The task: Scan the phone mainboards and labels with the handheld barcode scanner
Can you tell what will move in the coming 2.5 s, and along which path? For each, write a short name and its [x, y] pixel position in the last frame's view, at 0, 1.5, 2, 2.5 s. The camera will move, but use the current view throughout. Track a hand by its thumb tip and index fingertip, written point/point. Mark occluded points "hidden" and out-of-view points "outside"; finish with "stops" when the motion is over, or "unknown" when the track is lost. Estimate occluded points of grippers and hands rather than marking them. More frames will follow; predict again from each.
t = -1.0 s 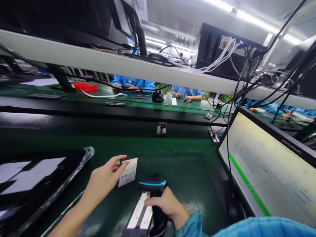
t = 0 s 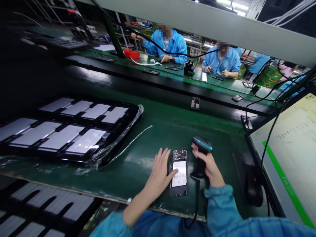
black handheld barcode scanner: [201, 151] hidden hidden [188, 157]
open phone with exposed mainboard: [179, 172] [220, 114] stops
open phone with exposed mainboard: [196, 103] [184, 117] [175, 139] [177, 138]
phone battery with white label: [179, 173] [220, 114] [220, 114] hidden
left hand: [177, 168]/[174, 152] [183, 110]/[190, 111] [180, 129]/[180, 127] [182, 129]/[179, 130]

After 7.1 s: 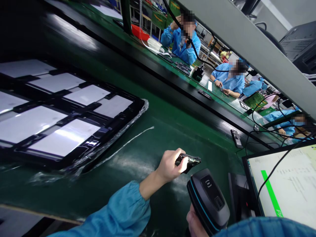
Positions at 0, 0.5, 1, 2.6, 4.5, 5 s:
black handheld barcode scanner: hidden hidden [212, 171] [202, 161] hidden hidden
open phone with exposed mainboard: [188, 162] [189, 163] [170, 169] [166, 162] [189, 167] [192, 170]
left hand: [186, 156]/[185, 160] [186, 160]/[185, 163] [188, 152]/[187, 153] [184, 166]/[185, 151] [205, 153]/[203, 150] unknown

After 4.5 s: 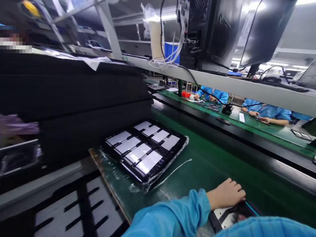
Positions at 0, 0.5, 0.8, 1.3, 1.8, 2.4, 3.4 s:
black handheld barcode scanner: hidden hidden [247, 214] [240, 213] [257, 215] outside [254, 216]
open phone with exposed mainboard: [227, 217] [231, 222] [235, 227] [224, 223] [236, 229] [225, 230] [232, 233]
phone battery with white label: hidden hidden hidden [217, 175] [223, 206] [224, 231] [228, 228]

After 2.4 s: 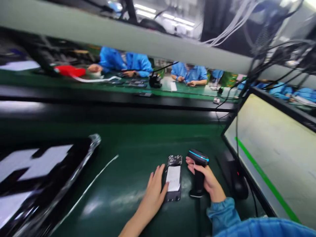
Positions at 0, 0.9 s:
black handheld barcode scanner: [198, 163] [186, 155]
left hand: [167, 181]/[166, 164] [174, 176]/[176, 165]
right hand: [193, 165]/[190, 158] [182, 159]/[179, 156]

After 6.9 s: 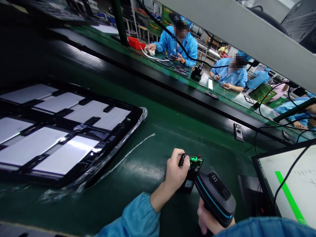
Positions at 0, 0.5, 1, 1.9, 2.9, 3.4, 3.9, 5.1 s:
black handheld barcode scanner: hidden [218, 199] [215, 189] [212, 176] [209, 168] [210, 169] [209, 170] [204, 162]
open phone with exposed mainboard: [190, 172] [192, 172] [187, 175] [174, 166] [173, 165] [173, 165] [173, 166] [175, 167]
left hand: [186, 156]/[184, 156] [188, 162]/[185, 162] [189, 156]/[187, 156] [190, 175]/[191, 156] [189, 170]/[189, 155] [189, 169]/[189, 154] [189, 168]/[189, 154] [188, 171]/[188, 152]

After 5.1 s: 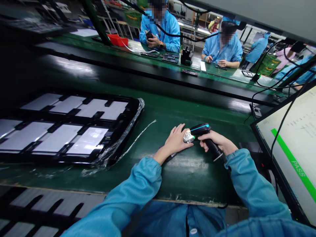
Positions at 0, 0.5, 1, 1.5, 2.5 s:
black handheld barcode scanner: [203, 133] [205, 133] [207, 133] [197, 127] hidden
open phone with exposed mainboard: [180, 144] [180, 144] [181, 142] [181, 145] [196, 142]
left hand: [192, 145]/[190, 130] [192, 145]/[190, 130] [192, 145]/[190, 128] [192, 146]/[191, 133] [200, 139]/[200, 126]
right hand: [198, 139]/[199, 143] [199, 139]/[201, 143] [202, 138]/[199, 138] [191, 134]/[194, 139] unknown

